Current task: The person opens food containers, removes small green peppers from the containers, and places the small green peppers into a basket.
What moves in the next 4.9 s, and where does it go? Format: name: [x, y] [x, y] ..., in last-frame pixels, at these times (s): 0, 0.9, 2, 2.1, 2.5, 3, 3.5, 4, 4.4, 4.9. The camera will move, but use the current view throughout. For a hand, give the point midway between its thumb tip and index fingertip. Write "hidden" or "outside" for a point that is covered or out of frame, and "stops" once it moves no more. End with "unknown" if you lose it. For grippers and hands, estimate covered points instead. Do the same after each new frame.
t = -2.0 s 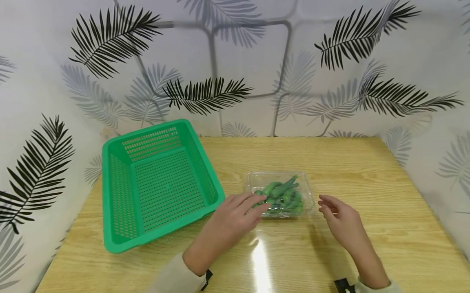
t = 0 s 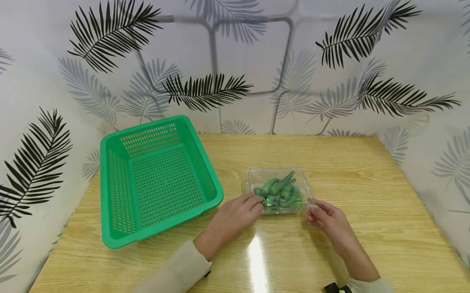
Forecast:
clear plastic clamshell container: [277, 191] [280, 192] [280, 186] [280, 184] [280, 182] [279, 181] [280, 184] [278, 184] stops
left hand: [255, 203] [256, 194] [252, 155] [253, 154] [260, 150] [258, 147] [257, 153] [258, 166] [259, 181] [253, 184]
right hand: [305, 199] [308, 202] [306, 204] [306, 204] [307, 204] [307, 204] [307, 204] [307, 203] [307, 197] [300, 190]

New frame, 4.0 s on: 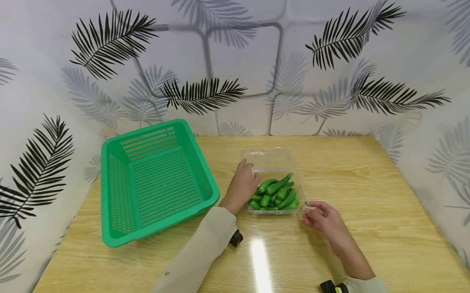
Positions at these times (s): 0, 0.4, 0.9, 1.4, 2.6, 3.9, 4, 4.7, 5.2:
green plastic basket: [158, 182] [158, 182] [158, 182] [158, 182] [160, 184] [201, 211] stops
small green pepper: [278, 185] [278, 185] [278, 185] [278, 185] [280, 184] [274, 190] [273, 189] [218, 203] [203, 221]
left hand: [254, 167] [255, 181] [247, 183] [183, 173] [118, 185] [153, 199] stops
right hand: [302, 201] [302, 195] [294, 189] [284, 192] [268, 188] [265, 186] [264, 184] [214, 201] [201, 219]

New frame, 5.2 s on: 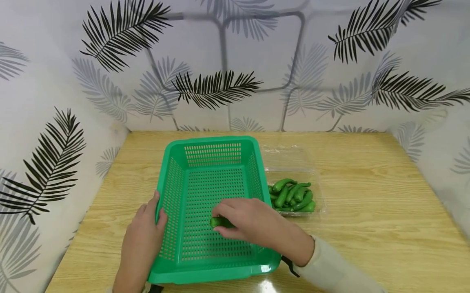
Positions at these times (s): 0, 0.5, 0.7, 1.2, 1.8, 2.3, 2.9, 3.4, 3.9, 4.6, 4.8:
small green pepper: [223, 222] [228, 248] [228, 254] [233, 257] [237, 254] stops
right hand: [218, 219] [225, 244] [225, 249] [228, 253] [222, 242] [244, 204] [280, 181] [279, 182] [278, 183] [280, 175] [277, 175]

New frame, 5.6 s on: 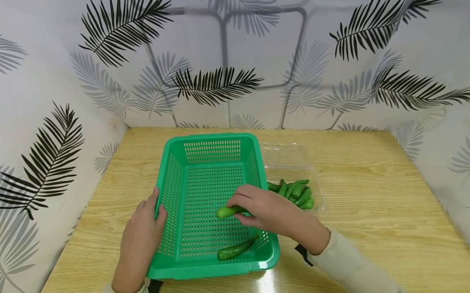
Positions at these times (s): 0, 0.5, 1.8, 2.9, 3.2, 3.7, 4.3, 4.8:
small green pepper: [231, 211] [229, 227] [231, 241] stops
small green pepper: [298, 190] [298, 190] [298, 190] [298, 190] [296, 192] [294, 190] [289, 181] [254, 197]
right hand: [234, 207] [230, 222] [223, 229] [295, 188] [294, 188] [290, 186] [285, 179] [252, 193]

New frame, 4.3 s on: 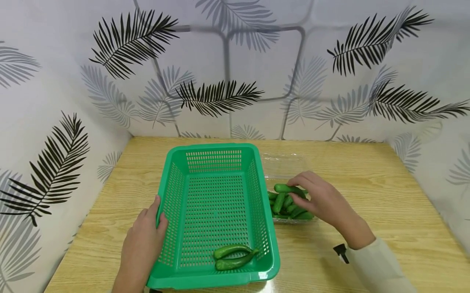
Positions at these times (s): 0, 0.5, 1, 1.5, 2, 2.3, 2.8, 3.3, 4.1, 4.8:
small green pepper: [289, 190] [254, 205] [222, 219] [222, 227] [225, 238] [226, 239] [231, 239] stops
right hand: [285, 188] [253, 201] [225, 214] [225, 223] [229, 230] [230, 229] [223, 224] [256, 199] [298, 202] [295, 203]

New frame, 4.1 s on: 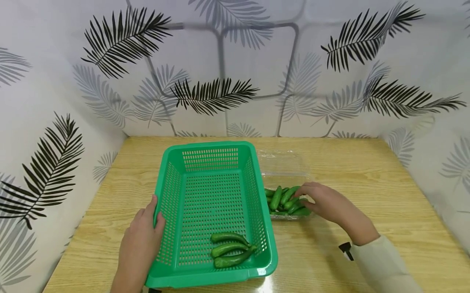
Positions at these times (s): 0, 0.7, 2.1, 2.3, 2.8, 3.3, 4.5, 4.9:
small green pepper: [297, 205] [296, 203] [229, 204] [224, 207] [225, 214] [226, 226] [233, 229] [233, 229]
right hand: [294, 198] [292, 199] [232, 202] [226, 204] [226, 211] [233, 219] [240, 197] [273, 186]

